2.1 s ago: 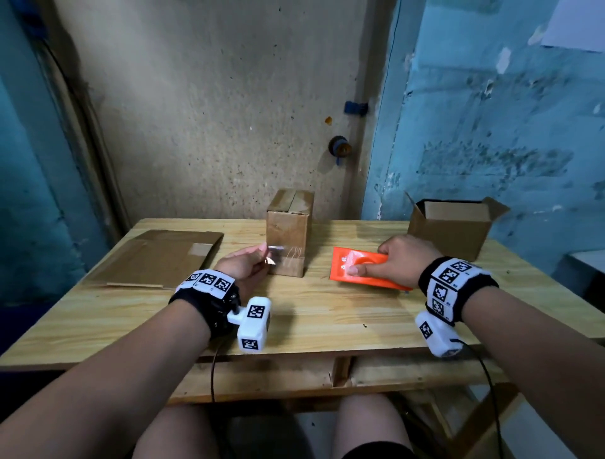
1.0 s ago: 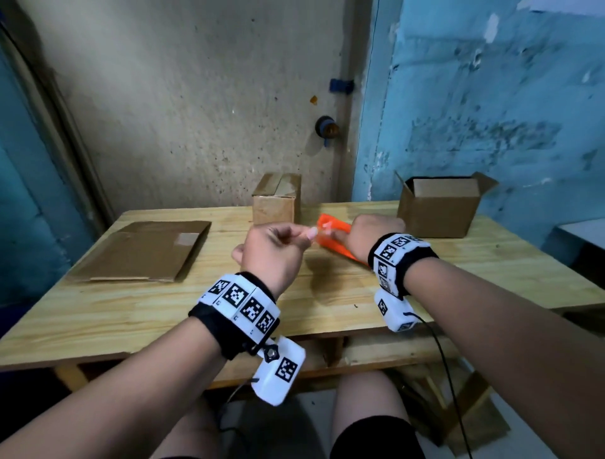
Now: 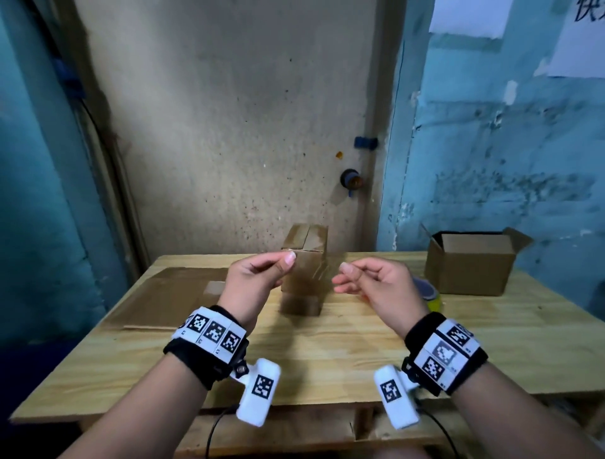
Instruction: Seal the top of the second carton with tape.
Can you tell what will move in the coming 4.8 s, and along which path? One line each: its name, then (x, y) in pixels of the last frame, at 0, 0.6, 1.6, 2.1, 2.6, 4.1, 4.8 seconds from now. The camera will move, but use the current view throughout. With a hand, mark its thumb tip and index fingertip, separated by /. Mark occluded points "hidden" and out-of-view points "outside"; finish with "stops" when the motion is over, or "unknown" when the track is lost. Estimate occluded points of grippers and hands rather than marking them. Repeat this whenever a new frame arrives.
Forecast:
strip of clear tape: (313, 268) (298, 261) (299, 246) (299, 255) (301, 254) (308, 255) (308, 259)
left hand: (291, 256)/(292, 254) (269, 247)/(256, 228) (269, 240)/(267, 237) (275, 249)/(271, 249) (276, 251)/(272, 250) (281, 255)/(282, 256) (283, 254)/(278, 258)
right hand: (346, 269)/(340, 271) (327, 257)/(330, 254) (331, 243)/(334, 236) (328, 254)/(330, 250) (334, 255)/(334, 252) (338, 247)/(340, 247) (336, 249)/(336, 249)

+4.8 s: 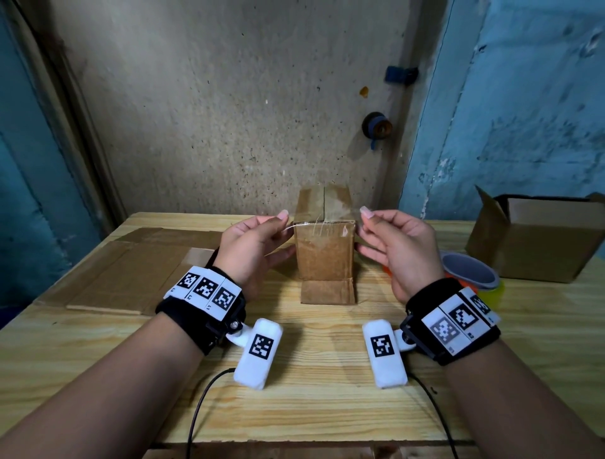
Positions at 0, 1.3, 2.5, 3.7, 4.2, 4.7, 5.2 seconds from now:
left hand: (288, 217)/(282, 222) (289, 222)/(288, 220) (292, 231)/(291, 236) (299, 238)/(299, 227) (289, 239)/(292, 213) (295, 233)/(288, 219) (299, 224)/(293, 216)
right hand: (364, 213)/(364, 213) (366, 222)/(369, 229) (361, 225)/(368, 239) (356, 234)/(354, 229) (354, 230)/(355, 216) (340, 230)/(353, 209) (339, 227)/(342, 224)

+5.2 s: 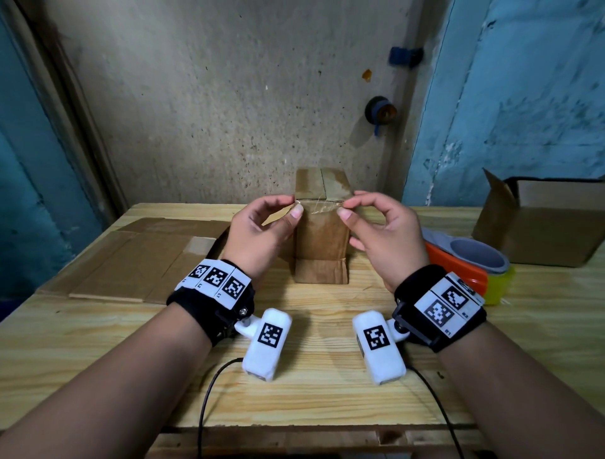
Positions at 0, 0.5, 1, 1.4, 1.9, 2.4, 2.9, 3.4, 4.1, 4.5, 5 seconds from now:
left hand: (301, 210)/(295, 202) (298, 211)/(295, 204) (295, 212)/(294, 207) (294, 213)/(284, 210) (288, 193)/(279, 213) (305, 195)/(289, 223) (303, 195)/(293, 223) (297, 201)/(299, 221) (300, 214)/(295, 226) (302, 219)/(292, 229) (295, 222)/(283, 196)
right hand: (342, 212)/(345, 208) (342, 211)/(346, 211) (344, 212)/(346, 212) (346, 211)/(356, 199) (354, 196)/(356, 225) (344, 199)/(354, 228) (348, 202)/(349, 225) (350, 204)/(345, 218) (346, 212)/(346, 229) (344, 216)/(350, 232) (341, 225)/(342, 193)

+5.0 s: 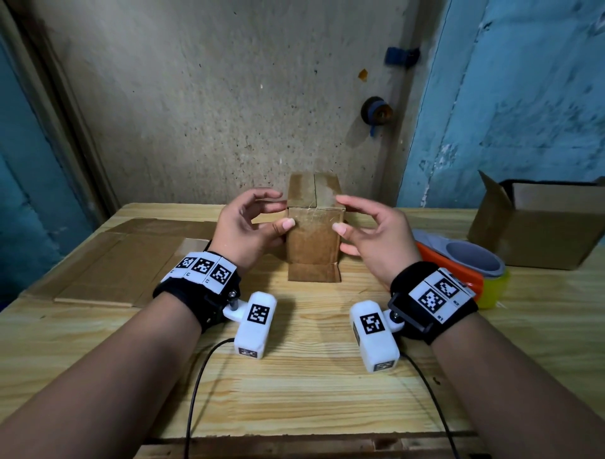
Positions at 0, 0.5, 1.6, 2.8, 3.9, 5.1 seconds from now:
small brown cardboard carton: (314, 227) (314, 231) (316, 230) (307, 238) (309, 228) (313, 198)
left hand: (290, 225)/(278, 197) (309, 221)/(303, 195) (301, 224)/(299, 200) (308, 240)/(284, 172) (261, 193)/(265, 226) (228, 172)/(252, 184)
right hand: (337, 228)/(338, 195) (323, 214)/(332, 204) (329, 221)/(321, 201) (333, 223)/(328, 215) (338, 213)/(343, 193) (397, 181)/(373, 182)

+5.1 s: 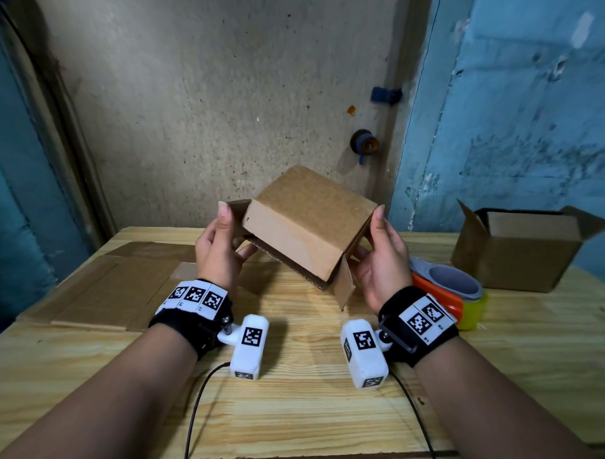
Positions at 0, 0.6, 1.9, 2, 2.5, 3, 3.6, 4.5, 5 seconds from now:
small brown cardboard carton: (304, 225) (298, 228) (309, 210) (310, 211) (306, 217) (312, 239) (297, 243) (299, 252) (298, 253)
left hand: (225, 201)/(247, 211) (235, 208)/(251, 216) (272, 223)/(260, 206) (275, 227)/(263, 207) (271, 228)/(255, 210) (249, 241)/(262, 225) (238, 218)/(265, 220) (244, 211)/(269, 230) (236, 220)/(253, 238)
right hand: (380, 211)/(359, 210) (353, 232)/(343, 221) (358, 233)/(347, 227) (359, 231)/(347, 230) (353, 239)/(346, 233) (357, 233)/(339, 232) (342, 223)/(329, 227) (347, 238)/(334, 239) (353, 236)/(341, 241)

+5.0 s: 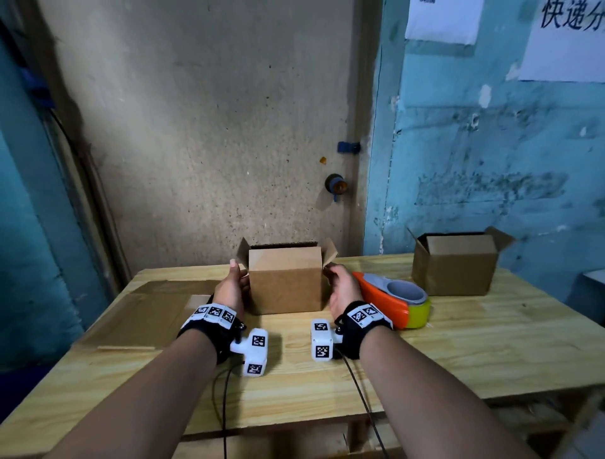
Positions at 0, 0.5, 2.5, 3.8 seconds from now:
small brown cardboard carton: (285, 279) (286, 279) (350, 227) (493, 279)
left hand: (235, 257)/(250, 270) (240, 283)/(243, 278) (307, 231)/(315, 230) (455, 257)/(456, 263)
right hand: (326, 263)/(318, 267) (336, 257)/(332, 267) (412, 198)/(399, 213) (554, 257)/(527, 273)

